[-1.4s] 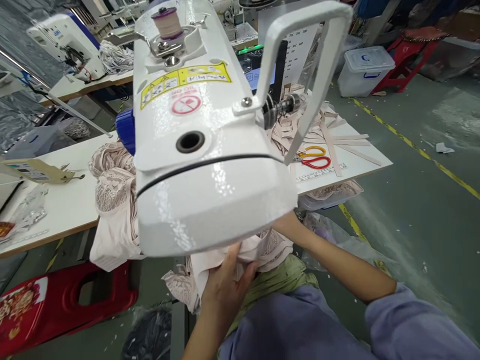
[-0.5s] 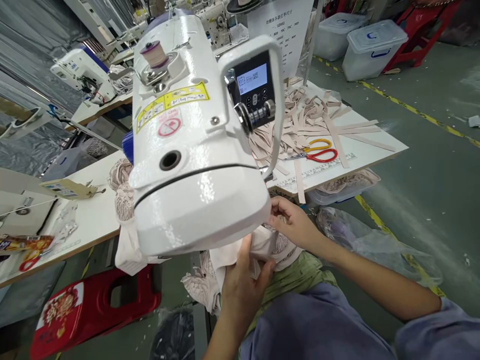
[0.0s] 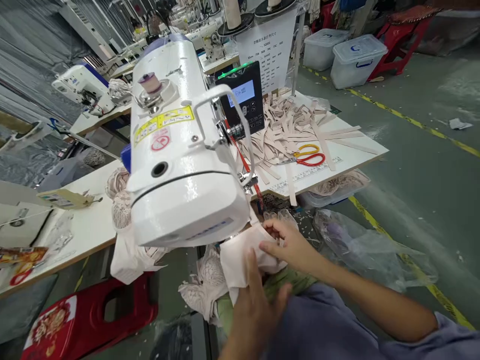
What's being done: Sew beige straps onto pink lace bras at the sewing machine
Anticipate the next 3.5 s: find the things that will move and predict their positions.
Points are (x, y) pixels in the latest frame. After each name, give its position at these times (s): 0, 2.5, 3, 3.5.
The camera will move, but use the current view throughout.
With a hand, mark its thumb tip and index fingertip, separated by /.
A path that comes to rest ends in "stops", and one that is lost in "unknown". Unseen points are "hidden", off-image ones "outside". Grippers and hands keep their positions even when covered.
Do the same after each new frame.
pink lace bra: (251, 254) (315, 287) (284, 254) (287, 275)
left hand: (276, 277)/(245, 250) (274, 253)/(278, 258) (261, 259)/(261, 252) (282, 285)/(288, 298)
right hand: (257, 241)/(257, 232) (293, 285)/(311, 276) (261, 164)/(258, 167) (286, 260)/(279, 268)

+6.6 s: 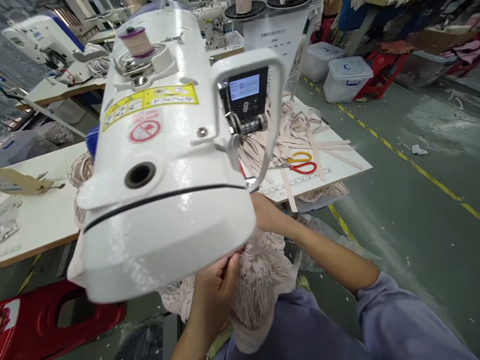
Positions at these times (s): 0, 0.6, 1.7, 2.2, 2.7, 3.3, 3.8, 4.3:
pink lace bra: (259, 275) (254, 276) (263, 261) (266, 265) (263, 262) (253, 267) (253, 265) (259, 280)
beige strap: hidden (234, 245) hidden hidden hidden hidden (232, 233) (225, 245)
left hand: (235, 255)/(243, 246) (227, 261)/(233, 251) (255, 261)/(245, 240) (251, 259)/(246, 237) (242, 265)/(239, 244) (217, 248)/(217, 256) (219, 244)/(212, 244) (234, 256)/(233, 258)
right hand: (232, 213)/(239, 215) (229, 213)/(229, 213) (233, 210)/(234, 213) unknown

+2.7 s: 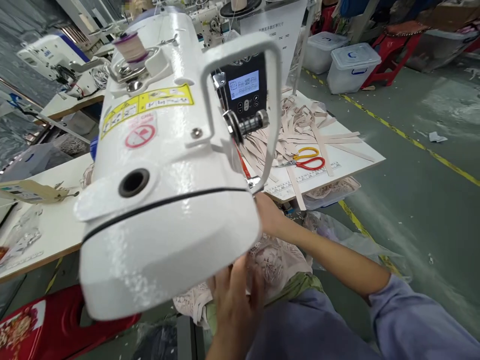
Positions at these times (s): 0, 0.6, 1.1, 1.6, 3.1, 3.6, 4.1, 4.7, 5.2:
pink lace bra: (273, 263) (263, 268) (263, 266) (269, 281) hidden hidden (285, 284) (257, 275) (259, 275)
beige strap: hidden hidden (240, 234) (233, 246) hidden hidden (274, 266) hidden hidden
left hand: (251, 266)/(247, 245) (225, 250)/(226, 257) (227, 246)/(220, 245) (243, 257)/(242, 259) unknown

